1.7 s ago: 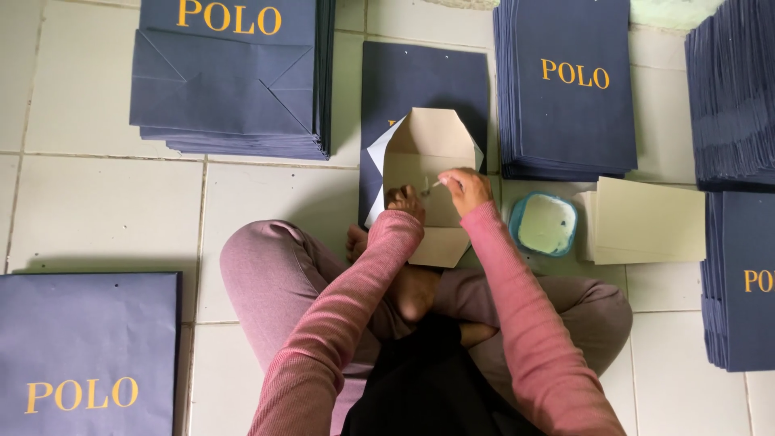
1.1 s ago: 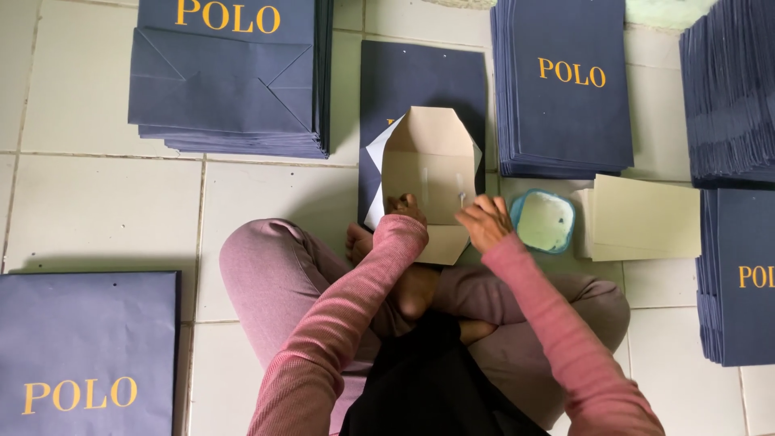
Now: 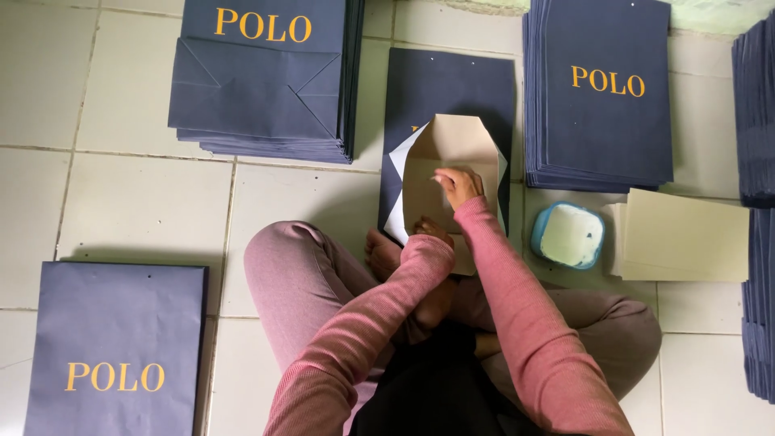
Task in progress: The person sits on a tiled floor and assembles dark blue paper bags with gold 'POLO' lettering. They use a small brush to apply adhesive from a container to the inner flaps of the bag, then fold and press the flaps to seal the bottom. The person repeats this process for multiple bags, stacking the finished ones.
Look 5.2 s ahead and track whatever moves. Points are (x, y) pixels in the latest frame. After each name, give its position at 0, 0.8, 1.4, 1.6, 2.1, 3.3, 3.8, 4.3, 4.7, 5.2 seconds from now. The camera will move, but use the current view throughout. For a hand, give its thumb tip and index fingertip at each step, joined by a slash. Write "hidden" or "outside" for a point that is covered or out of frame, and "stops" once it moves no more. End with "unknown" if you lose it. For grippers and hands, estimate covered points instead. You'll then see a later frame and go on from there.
small glue brush: (437, 178) (438, 179) (489, 203) (591, 235) (593, 260) (593, 260) (593, 260) (593, 260) (590, 258) (587, 257)
left hand: (436, 239)/(424, 222) (439, 237)/(428, 218) (445, 241)/(435, 220) (437, 244)/(435, 226) (432, 240)/(431, 227) (420, 182)/(397, 151) (419, 184)/(401, 153) (425, 181)/(410, 161) (415, 202)/(412, 171) (413, 202)/(410, 174)
right hand: (441, 177)/(437, 172) (446, 178)/(443, 178) (510, 219)/(504, 211) (610, 256)/(610, 248) (486, 184)/(489, 160) (442, 220)/(442, 162) (460, 232)/(435, 173) (459, 236)/(435, 176) (511, 205)/(520, 173) (589, 273)/(591, 266)

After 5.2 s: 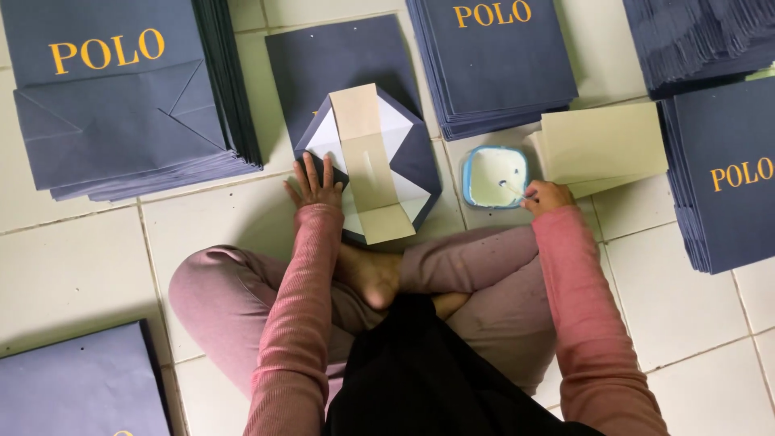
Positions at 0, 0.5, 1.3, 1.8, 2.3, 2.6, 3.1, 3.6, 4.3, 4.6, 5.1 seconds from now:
dark blue POLO paper bag: (355, 128) (356, 127) (370, 137) stops
small glue brush: (518, 191) (504, 203) (425, 166) (342, 150) (327, 160) (346, 130) (325, 161) (340, 143) (324, 160) (345, 128) (337, 138)
left hand: (340, 184)/(327, 157) (341, 183)/(328, 156) (332, 176)/(300, 152) (328, 176)/(300, 154) (327, 174)/(300, 153) (328, 175)/(300, 154) (327, 173)/(297, 155) (328, 173)/(296, 155) (327, 173)/(294, 155) (326, 173)/(297, 149) (327, 173)/(301, 150)
right hand: (524, 206)/(525, 198) (517, 210)/(515, 206) (440, 177)/(440, 170) (349, 156)/(346, 152) (342, 160)/(338, 159) (354, 137)/(352, 136) (336, 166)/(333, 165) (344, 152)/(341, 152) (332, 165)/(330, 164) (353, 134)/(352, 136) (346, 145)/(343, 145)

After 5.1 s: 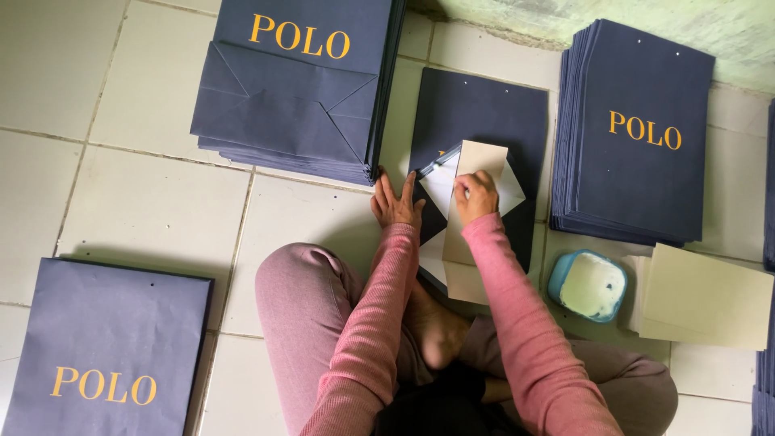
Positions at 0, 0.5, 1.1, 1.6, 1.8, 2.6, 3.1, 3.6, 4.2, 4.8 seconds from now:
small glue brush: (454, 174) (448, 177) (488, 155) (477, 164) (480, 166) (608, 295) (602, 296) (588, 308) (491, 178) (494, 166)
right hand: (457, 184)/(456, 183) (455, 186)/(453, 186) (487, 173)/(487, 170) (475, 175)/(475, 170) (480, 175)/(482, 171) (615, 309)/(618, 303) (614, 309)/(614, 305) (603, 322)/(602, 316) (496, 193)/(499, 187) (491, 176)/(492, 175)

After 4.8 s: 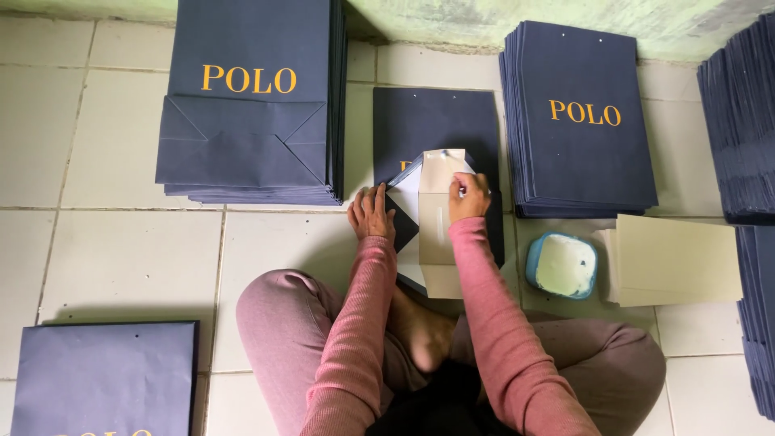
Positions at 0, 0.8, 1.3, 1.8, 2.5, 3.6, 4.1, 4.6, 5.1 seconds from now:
small glue brush: (454, 168) (429, 167) (446, 166) (470, 167) (489, 172) (504, 190) (478, 154) (505, 191) (494, 171)
right hand: (454, 178)/(454, 177) (431, 175)/(431, 174) (447, 175)/(446, 173) (474, 176)/(474, 174) (499, 177)/(497, 175) (518, 193)/(513, 194) (491, 154)/(487, 156) (520, 194)/(515, 195) (508, 172)/(503, 174)

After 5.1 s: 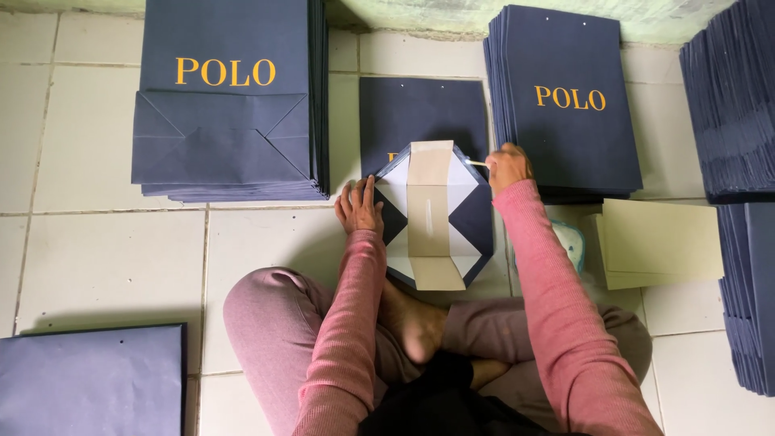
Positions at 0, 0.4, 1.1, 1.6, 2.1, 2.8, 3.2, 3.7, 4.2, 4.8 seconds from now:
dark blue POLO paper bag: (426, 180) (427, 181) (430, 181) (427, 180) (429, 183) (428, 183) (427, 176) (419, 177) (417, 167) (418, 170)
small glue brush: (481, 163) (493, 180) (491, 179) (465, 143) (520, 196) (586, 257) stops
left hand: (382, 204)/(371, 176) (383, 204)/(373, 177) (385, 203)/(375, 176) (382, 203)/(372, 175) (383, 204)/(374, 177) (364, 216)/(388, 195) (373, 220)/(401, 198) (382, 231)/(397, 220) (397, 208)/(379, 177) (395, 209)/(389, 181)
right hand: (495, 164)/(490, 167) (508, 182)/(503, 182) (506, 178)/(502, 181) (479, 142)/(474, 146) (533, 205)/(531, 201) (483, 238)/(455, 209) (444, 216)/(429, 188) (437, 213)/(452, 177) (440, 205)/(430, 181) (449, 224)/(447, 198)

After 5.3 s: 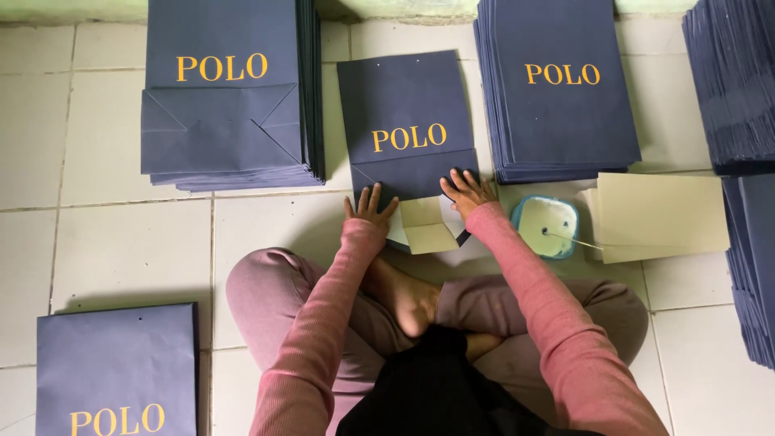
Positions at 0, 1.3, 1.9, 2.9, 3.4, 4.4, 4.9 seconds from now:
small glue brush: (574, 240) (579, 258) (569, 265) (498, 217) (498, 219) (491, 241) (494, 239)
left hand: (386, 225)/(396, 202) (460, 258)/(454, 255) (443, 241)/(429, 246) (445, 249)/(439, 253) stops
right hand: (454, 205)/(442, 182) (579, 260)/(575, 257) (570, 270)/(566, 265) (504, 222)/(502, 220) (503, 223)/(500, 221) (496, 247)/(492, 243) (497, 243)/(492, 240)

